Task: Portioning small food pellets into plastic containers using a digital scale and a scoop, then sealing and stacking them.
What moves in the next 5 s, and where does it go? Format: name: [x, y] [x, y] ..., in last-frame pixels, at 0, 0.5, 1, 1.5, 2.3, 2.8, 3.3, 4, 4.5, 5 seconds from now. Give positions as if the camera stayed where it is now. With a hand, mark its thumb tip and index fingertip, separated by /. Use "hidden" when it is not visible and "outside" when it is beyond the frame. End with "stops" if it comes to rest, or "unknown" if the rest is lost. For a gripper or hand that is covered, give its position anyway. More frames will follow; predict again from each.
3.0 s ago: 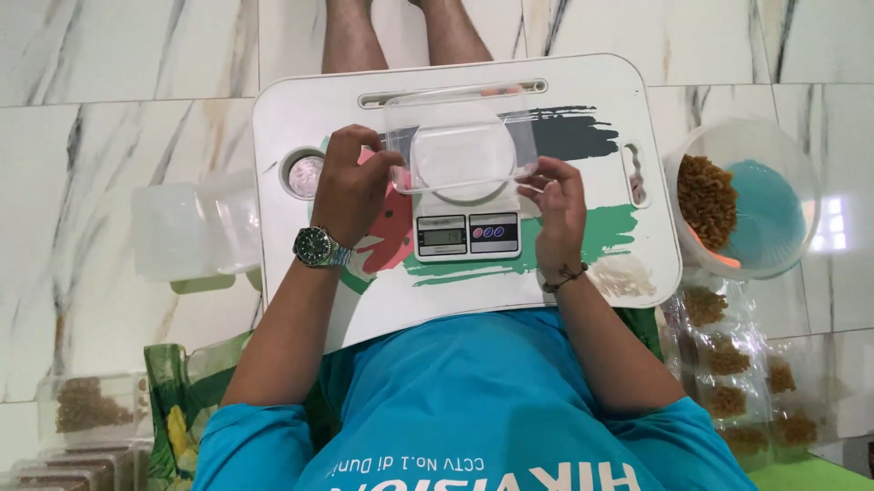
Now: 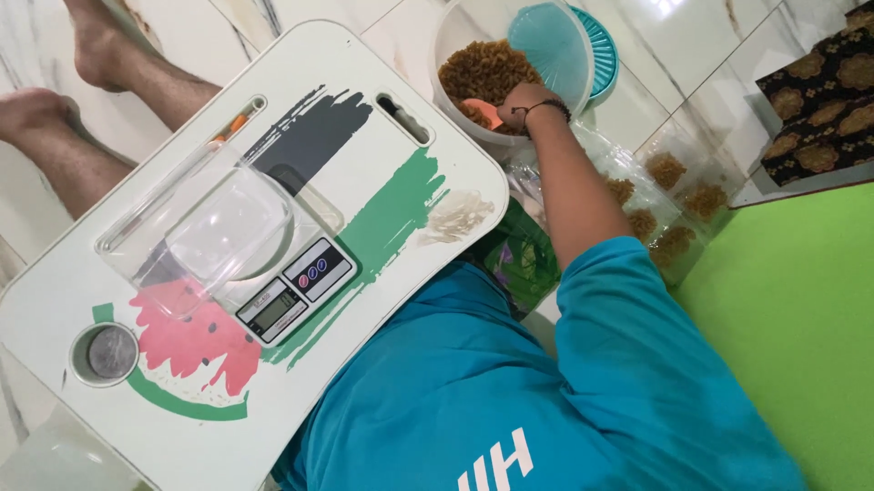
orange plastic scoop: [483, 112] [486, 84] [502, 76] [324, 110] [191, 175] [147, 178] [339, 33] [482, 115] [477, 110] [471, 78]
right hand: [512, 114]/[518, 118] [526, 89]/[537, 105] [545, 79]/[563, 96] [413, 87]/[406, 87] [290, 135]/[288, 125] [266, 139]/[256, 120] [418, 52]/[412, 34] [505, 99]/[498, 91] [498, 94]/[511, 112] [515, 81]/[519, 98]

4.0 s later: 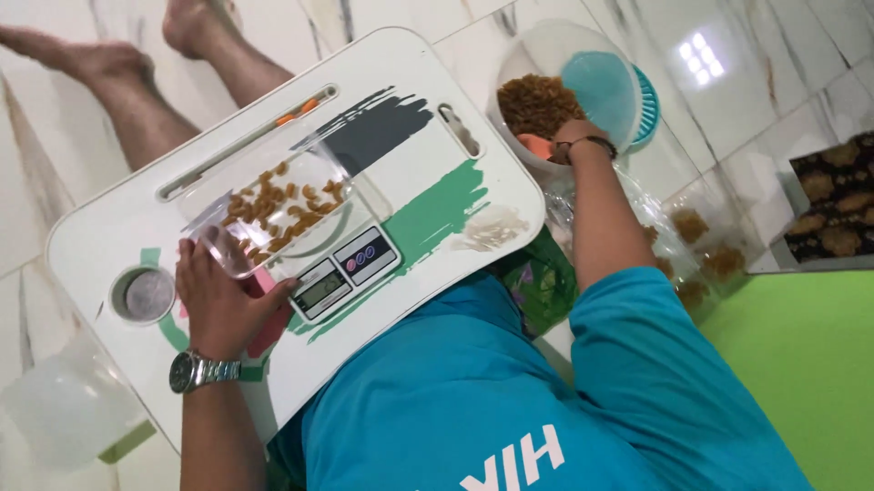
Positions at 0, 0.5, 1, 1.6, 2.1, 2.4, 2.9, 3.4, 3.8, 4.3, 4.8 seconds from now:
orange plastic scoop: [537, 146] [527, 139] [531, 110] [534, 107] [537, 91] [456, 96] [272, 180] [282, 121] [352, 95] [295, 149] [243, 185]
left hand: [297, 286]/[223, 233] [294, 285]/[230, 235] [296, 285]/[237, 239] [297, 287]/[238, 239] [299, 285]/[243, 241] [306, 284]/[246, 235] [311, 278]/[243, 221] [311, 277]/[246, 221] [311, 277]/[244, 222] [309, 274]/[243, 224] [306, 271]/[243, 224]
right hand: [558, 133]/[550, 123] [546, 126]/[557, 145] [569, 117]/[571, 134] [574, 114]/[574, 132] [591, 94]/[591, 116] [521, 86]/[514, 95] [353, 151]/[344, 147] [385, 115]/[355, 91] [427, 112]/[408, 86] [376, 160]/[354, 145] [347, 162]/[320, 148]

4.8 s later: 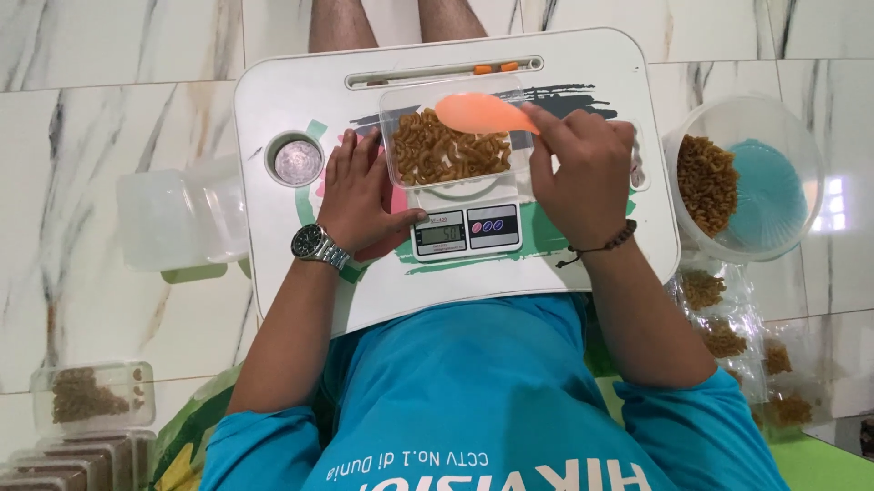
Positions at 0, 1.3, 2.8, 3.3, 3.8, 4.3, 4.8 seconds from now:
orange plastic scoop: [481, 113] [720, 148] [658, 244] stops
clear rectangular plastic container: [453, 134] [453, 134] [433, 149] [369, 197] [305, 242] [298, 254] [304, 249]
clear plastic lid: [156, 220] [156, 220] [156, 220] [160, 220] [154, 229] [306, 241] [307, 241]
left hand: [428, 215]/[393, 146] [421, 224]/[383, 144] [209, 200]/[188, 178] [210, 254]/[145, 239] [210, 271]/[125, 229] [314, 318]/[276, 253] [249, 277]/[218, 257]
right hand: [543, 136]/[526, 112] [730, 193]/[733, 178] [516, 158]/[519, 129] [465, 177]/[448, 151] [374, 220]/[368, 194] [371, 190]/[363, 190] [369, 201]/[369, 184]

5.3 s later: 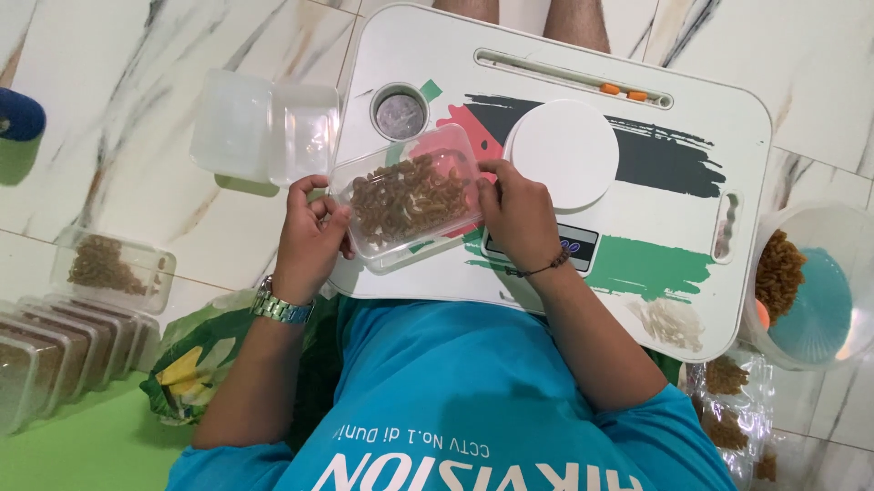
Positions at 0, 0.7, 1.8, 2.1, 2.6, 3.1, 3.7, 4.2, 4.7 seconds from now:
clear rectangular plastic container: [411, 200] [421, 169] [373, 187] [373, 180] [143, 216] [118, 265] [102, 277] [106, 266] [106, 266]
clear plastic lid: [410, 194] [412, 168] [366, 184] [366, 177] [138, 214] [113, 263] [99, 274] [103, 263] [103, 263]
left hand: [343, 209]/[324, 182] [357, 207]/[329, 153] [344, 225]/[334, 195] [387, 246]/[355, 209] [167, 240]/[139, 251] [130, 292]/[139, 302] [106, 307]/[159, 321] [356, 184]/[348, 177] [338, 178]/[331, 178]
right hand: [482, 179]/[482, 165] [489, 186]/[490, 174] [442, 209]/[443, 194] [444, 209]/[438, 183] [411, 248]/[397, 249] [415, 248]/[401, 253] [414, 247]/[400, 252] [421, 243]/[401, 249] [425, 245]/[405, 251]

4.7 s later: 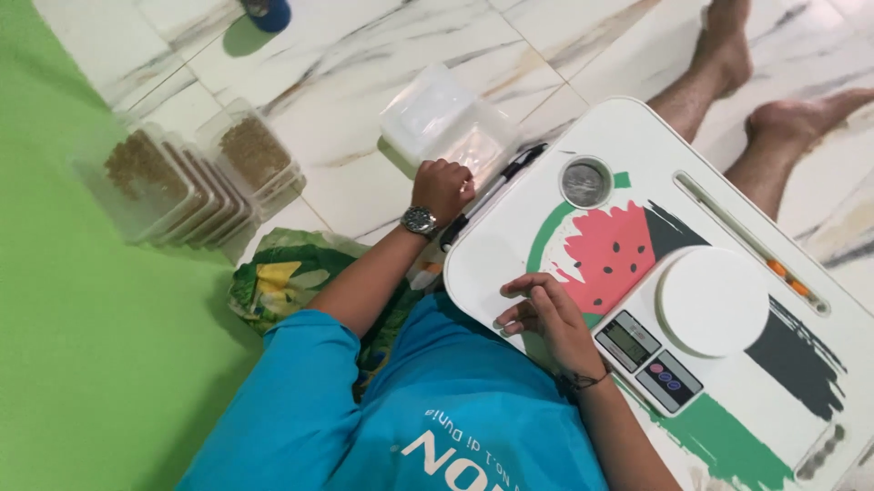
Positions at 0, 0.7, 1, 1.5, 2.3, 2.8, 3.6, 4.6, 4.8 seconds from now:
orange plastic scoop: hidden outside outside outside [757, 468] [739, 478] [805, 478] [820, 480] [815, 476]
clear rectangular plastic container: [471, 147] [741, 240] [785, 304] [758, 297] stops
left hand: [471, 183]/[466, 179] [637, 238]/[648, 239] [700, 286]/[711, 290] [658, 271]/[697, 249] [612, 214]/[620, 202] [607, 216]/[615, 203] [607, 219]/[615, 204] [612, 221]/[630, 206] [611, 220]/[628, 205]
right hand: [539, 288]/[514, 281] [772, 345]/[822, 318] [807, 383]/[834, 357] [796, 395]/[818, 381] outside outside outside outside outside

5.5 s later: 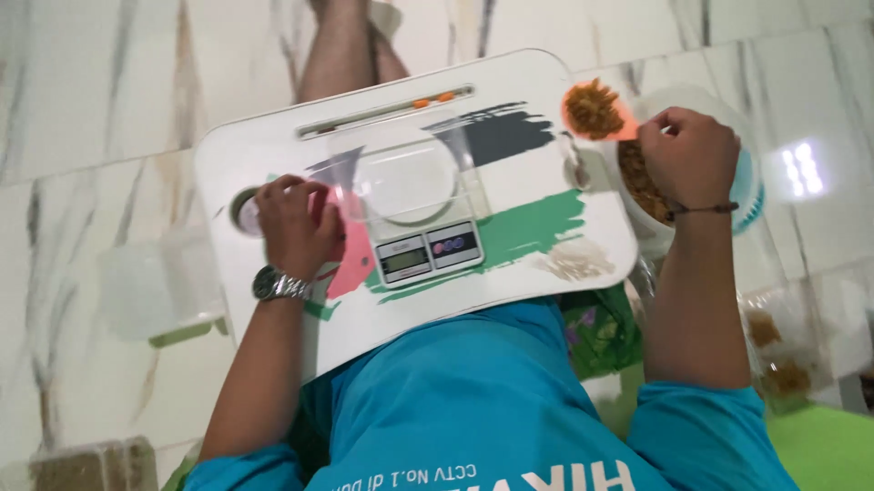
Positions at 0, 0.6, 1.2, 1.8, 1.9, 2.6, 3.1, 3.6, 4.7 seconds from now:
orange plastic scoop: [601, 112] [422, 139] [636, 97] [649, 150] [656, 157] [614, 177] [624, 153] [623, 152] [422, 143]
left hand: [332, 205]/[322, 190] [331, 201]/[323, 191] [328, 205]/[319, 189] [328, 205]/[318, 191] [322, 206]/[316, 192] [311, 212]/[304, 192] [310, 214]/[302, 193] [310, 214]/[301, 194] [326, 198]/[319, 185]
right hand: [653, 132]/[647, 134] [473, 134]/[480, 128] [663, 124]/[668, 122] [681, 176]/[679, 172] [677, 185]/[680, 183] [638, 197]/[639, 199] [650, 177]/[642, 186] [651, 174]/[643, 183] [479, 139]/[481, 136]

